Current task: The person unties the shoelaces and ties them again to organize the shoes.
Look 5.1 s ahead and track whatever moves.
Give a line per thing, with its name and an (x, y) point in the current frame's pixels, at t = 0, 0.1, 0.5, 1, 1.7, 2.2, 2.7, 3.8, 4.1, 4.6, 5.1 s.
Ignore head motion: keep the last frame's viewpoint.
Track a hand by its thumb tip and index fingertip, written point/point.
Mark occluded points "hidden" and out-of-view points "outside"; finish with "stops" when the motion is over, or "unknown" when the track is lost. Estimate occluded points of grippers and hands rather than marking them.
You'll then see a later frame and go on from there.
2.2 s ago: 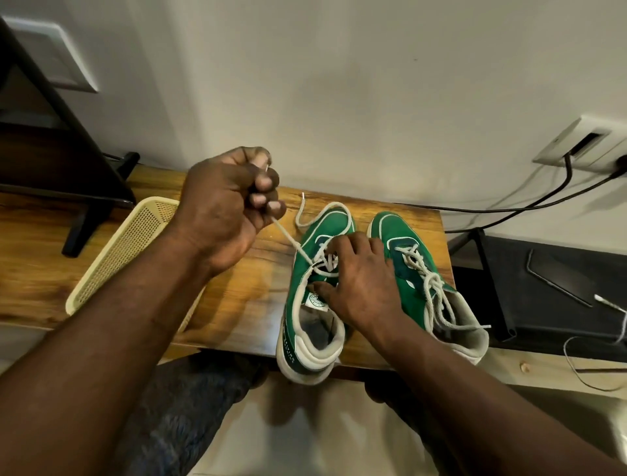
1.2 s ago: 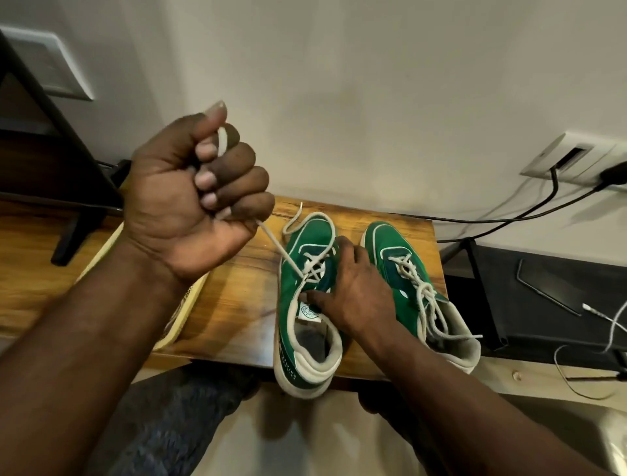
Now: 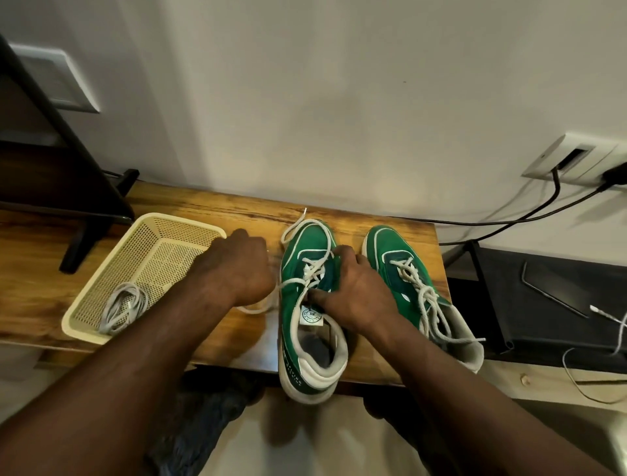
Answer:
green sneaker: (312, 310) (313, 311) (313, 314) (312, 312) (313, 318) (313, 318) (311, 317) (320, 328) (321, 325) (321, 323) (313, 322)
white shoelace: (309, 275) (311, 273) (311, 280) (314, 269) (314, 274) (312, 279) (316, 276) (329, 282) (336, 282) stops
left hand: (267, 273)/(265, 259) (302, 256)/(302, 241) (343, 251)/(326, 271) (308, 266)/(306, 268) (336, 248)/(355, 217) (333, 257)/(346, 234) (318, 260)/(320, 266) (323, 284)/(330, 272) (328, 279)/(331, 271) (328, 279)/(327, 275) (326, 280)/(322, 267)
right hand: (304, 291)/(335, 247) (308, 289)/(330, 240) (323, 264)/(331, 261) (343, 220)/(335, 245) (346, 213)/(353, 233) (334, 241)/(345, 242) (313, 310)/(330, 286) (351, 307)/(339, 284) (356, 307)/(342, 284) (351, 306)/(340, 283) (346, 307)/(336, 282)

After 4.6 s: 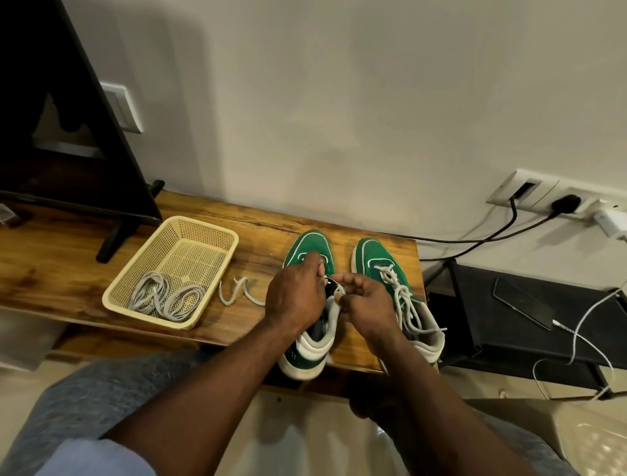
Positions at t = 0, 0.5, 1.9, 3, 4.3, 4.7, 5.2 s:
white shoelace: (328, 280) (328, 280) (333, 274) (328, 270) (320, 273) stops
left hand: (321, 275)/(320, 270) (320, 276)/(317, 265) (323, 284)/(323, 266) (306, 285)/(313, 251) (314, 227)/(330, 229) (309, 204)/(333, 194) (306, 240)/(306, 219)
right hand: (339, 300)/(331, 279) (335, 300)/(328, 278) (371, 244)/(358, 250) (361, 239)/(357, 241) (354, 238)/(338, 235) (371, 210)/(351, 200) (356, 242)/(362, 248)

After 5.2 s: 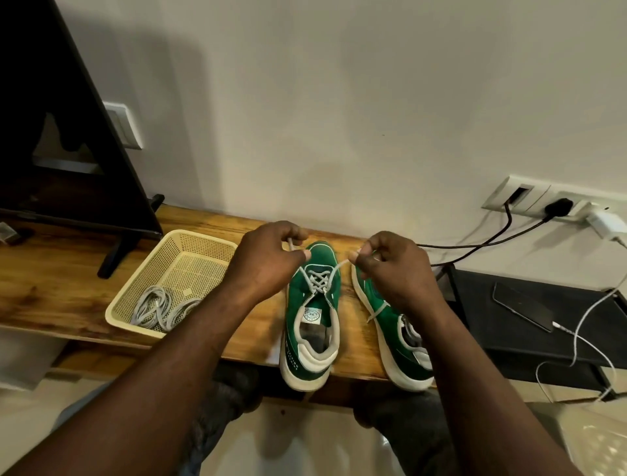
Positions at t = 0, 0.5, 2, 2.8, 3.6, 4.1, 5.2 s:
white shoelace: (319, 280) (319, 275) (303, 283) (315, 275) (317, 279) (313, 280) (328, 276)
left hand: (307, 250)/(306, 230) (317, 247)/(317, 248) (294, 299)/(294, 296) (306, 291)/(308, 295) (295, 279)/(301, 276) (265, 292)/(264, 288) (300, 210)/(310, 222)
right hand: (356, 251)/(362, 256) (361, 235)/(348, 235) (315, 294)/(308, 287) (318, 297)/(316, 302) (320, 300)/(319, 282) (328, 305)/(344, 273) (337, 306)/(356, 277)

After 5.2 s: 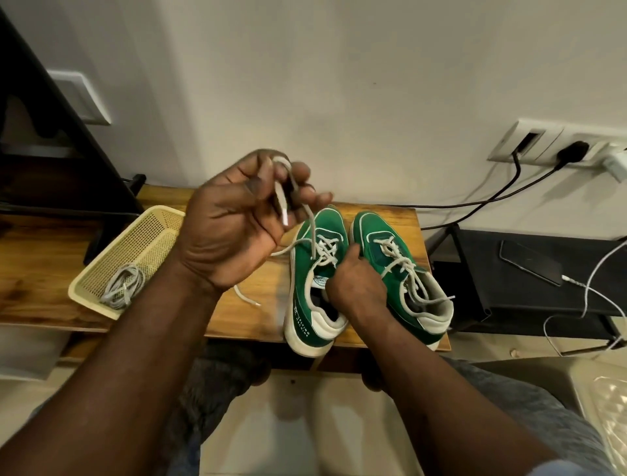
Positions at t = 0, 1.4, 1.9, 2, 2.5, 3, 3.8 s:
left hand: (278, 173)/(289, 184) (290, 218)/(283, 235) (335, 232)/(337, 224) (326, 232)/(327, 229) (329, 265)/(327, 264) (327, 261)/(323, 265) (325, 262)/(322, 261)
right hand: (335, 277)/(354, 245) (352, 207)/(341, 211) (339, 223)/(341, 222) (340, 221)/(342, 220) (345, 274)/(343, 273) (341, 276)/(338, 269) (335, 275)/(330, 269)

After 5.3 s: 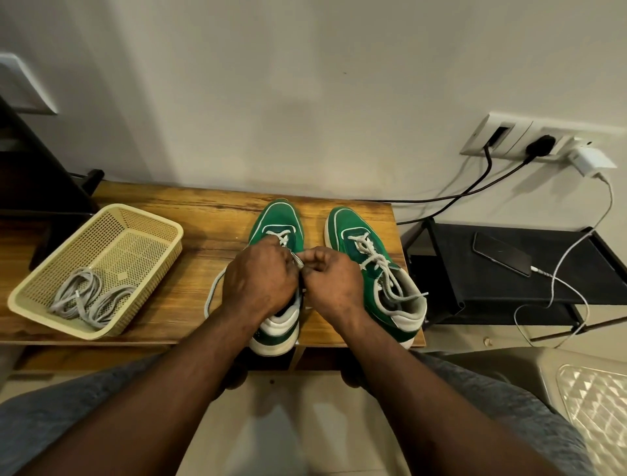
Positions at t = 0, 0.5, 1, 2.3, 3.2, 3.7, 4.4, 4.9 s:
white shoelace: (285, 242) (284, 244) (285, 245) (279, 249) (272, 248) (284, 246) (277, 246) (286, 255)
left hand: (289, 254)/(285, 264) (282, 257)/(282, 263) (284, 255)/(284, 260) (264, 262)/(264, 237) (260, 254)/(255, 251) (285, 253)/(260, 261) (271, 156)/(292, 166) (263, 156)/(276, 130)
right hand: (309, 268)/(297, 255) (303, 272)/(294, 257) (307, 261)/(298, 260) (301, 240)/(296, 259) (294, 252)/(295, 263) (321, 237)/(325, 251) (322, 169)/(318, 175) (332, 178)/(332, 121)

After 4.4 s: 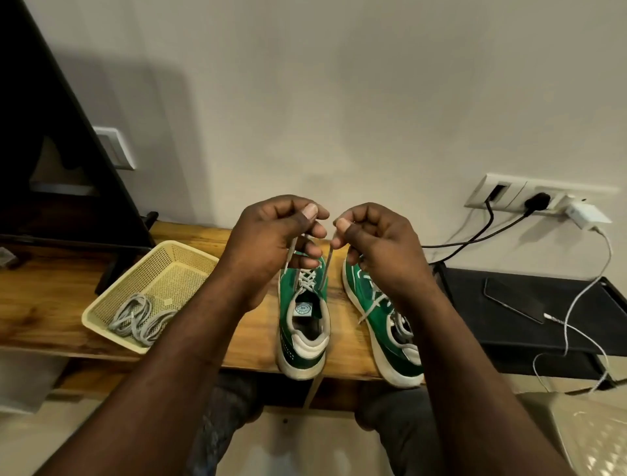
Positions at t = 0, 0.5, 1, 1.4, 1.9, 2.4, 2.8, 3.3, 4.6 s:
white shoelace: (308, 279) (317, 284) (318, 271) (306, 259) (297, 257) (301, 255) (308, 256) (306, 259) (305, 263)
left hand: (308, 211)/(322, 218) (305, 212)/(315, 195) (315, 173)/(323, 164) (316, 143)/(307, 133) (282, 118)/(287, 117) (295, 116)/(301, 116) (296, 113)/(308, 113) (311, 133)/(315, 128) (295, 170)/(290, 169)
right hand: (345, 221)/(341, 225) (354, 229)/(355, 191) (361, 173)/(352, 178) (345, 147)/(334, 140) (323, 128)/(314, 119) (331, 111)/(323, 111) (341, 111)/(325, 109) (327, 129)/(322, 127) (309, 179)/(302, 185)

